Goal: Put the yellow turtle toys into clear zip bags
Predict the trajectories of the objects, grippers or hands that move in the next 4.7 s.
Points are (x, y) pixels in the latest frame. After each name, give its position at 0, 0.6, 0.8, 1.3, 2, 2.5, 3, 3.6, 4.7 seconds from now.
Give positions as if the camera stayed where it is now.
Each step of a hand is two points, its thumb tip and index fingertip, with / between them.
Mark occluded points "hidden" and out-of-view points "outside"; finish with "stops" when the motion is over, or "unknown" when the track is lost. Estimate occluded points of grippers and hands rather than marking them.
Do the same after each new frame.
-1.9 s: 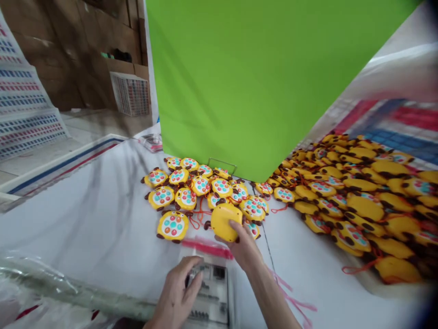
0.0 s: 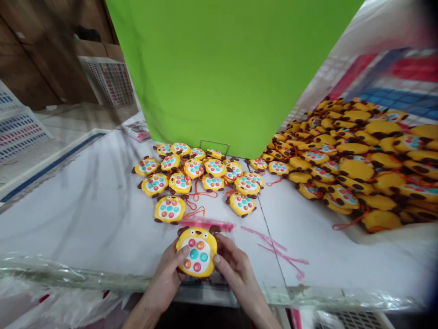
yellow turtle toy with colored buttons: (196, 252) (194, 252) (194, 222) (198, 188) (217, 227) (214, 214) (206, 201) (204, 200) (211, 204)
yellow turtle toy with colored buttons: (215, 167) (215, 167) (215, 167) (215, 167) (215, 167) (215, 167) (215, 167) (218, 162) (198, 198)
left hand: (194, 244)/(196, 237) (199, 239)/(198, 237) (198, 217)/(194, 213) (201, 190)/(196, 184) (203, 233)/(201, 229) (206, 245)/(212, 240) unknown
right hand: (215, 254)/(212, 234) (224, 242)/(216, 231) (235, 234)/(231, 226) (244, 211)/(240, 204) (235, 214)/(231, 220) (235, 208)/(233, 214) (221, 198)/(219, 201) (215, 202)/(212, 202) (219, 199)/(215, 201)

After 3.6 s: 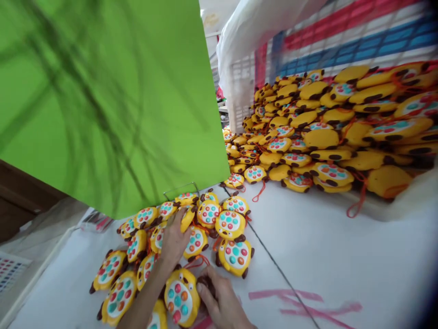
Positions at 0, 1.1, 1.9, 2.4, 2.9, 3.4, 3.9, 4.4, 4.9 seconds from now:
yellow turtle toy with colored buttons: (181, 297) (192, 299) (184, 297) (187, 288) (192, 323) outside outside outside outside
yellow turtle toy with colored buttons: (187, 218) (162, 314) (165, 316) stops
left hand: (188, 228)/(186, 210) (142, 299)/(157, 287) (136, 253)/(140, 246) outside outside outside outside outside outside
right hand: (198, 288)/(196, 287) (200, 283)/(199, 286) (201, 281)/(199, 286) (206, 275)/(208, 273) (221, 325)/(219, 312) outside outside outside outside

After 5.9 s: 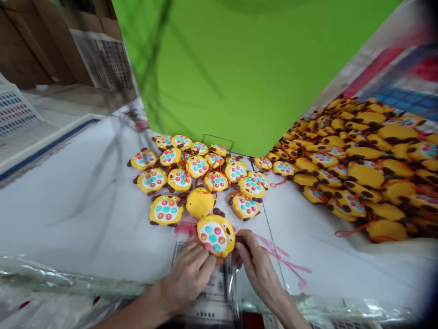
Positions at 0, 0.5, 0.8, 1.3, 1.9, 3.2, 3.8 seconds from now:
yellow turtle toy with colored buttons: (216, 236) (213, 244) (210, 256) (212, 260) (202, 281) (207, 313) (208, 311)
clear plastic bag: (209, 288) (201, 289) (201, 293) (203, 297) (199, 290) (204, 307) (203, 305)
left hand: (214, 261)/(213, 266) (186, 242)/(187, 242) (190, 241)/(191, 252) (191, 247)/(190, 257) (188, 240)/(188, 244) (191, 240)/(192, 248) (189, 251)/(192, 254)
right hand: (238, 243)/(234, 241) (236, 250)/(232, 249) (233, 255)/(231, 260) (234, 254)/(230, 260) (218, 276)/(212, 259) (215, 274)/(214, 284) (213, 271)/(212, 273)

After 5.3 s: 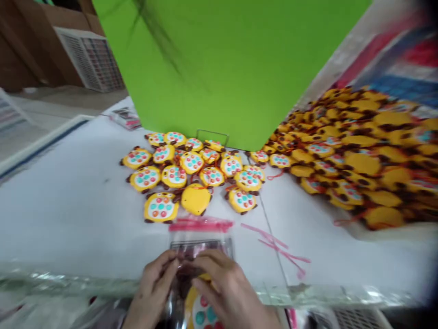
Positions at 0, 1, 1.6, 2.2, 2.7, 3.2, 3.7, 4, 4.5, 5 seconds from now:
yellow turtle toy with colored buttons: (204, 308) (206, 307) (204, 312) (203, 315) (193, 320) hidden hidden hidden hidden hidden
yellow turtle toy with colored buttons: (196, 198) (196, 198) (196, 198) (196, 198) (196, 198) (193, 200) (203, 221) (192, 247) (201, 210) (206, 231)
clear plastic bag: (197, 302) (203, 296) (200, 304) (199, 313) (190, 313) hidden hidden hidden hidden hidden
thin pink peel-off strip: hidden (250, 229) (260, 234) (260, 234) (260, 234) hidden hidden hidden hidden hidden
left hand: (177, 262)/(177, 257) (177, 265)/(183, 271) (178, 266)/(179, 274) (167, 272)/(169, 282) (162, 282)/(155, 293) unknown
right hand: (195, 280)/(189, 278) (256, 237)/(254, 237) (223, 261)/(220, 260) (230, 266)/(222, 273) (232, 269)/(217, 279) (190, 211)/(197, 186) (212, 219)/(207, 214) (209, 224)/(205, 205) (224, 203)/(224, 207) (228, 224)/(226, 228)

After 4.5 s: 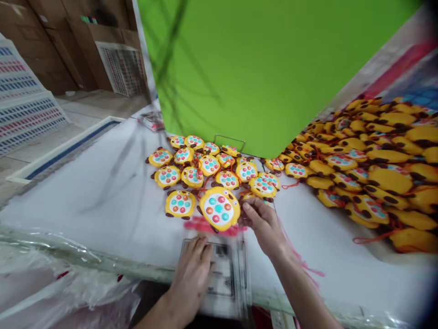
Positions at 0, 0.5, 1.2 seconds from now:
yellow turtle toy with colored buttons: (220, 208) (223, 228) (231, 242)
left hand: (206, 255)/(212, 248) (210, 255)/(221, 244) (213, 255)/(221, 252)
right hand: (243, 203)/(242, 207) (245, 224)/(242, 228) (254, 237)/(250, 243)

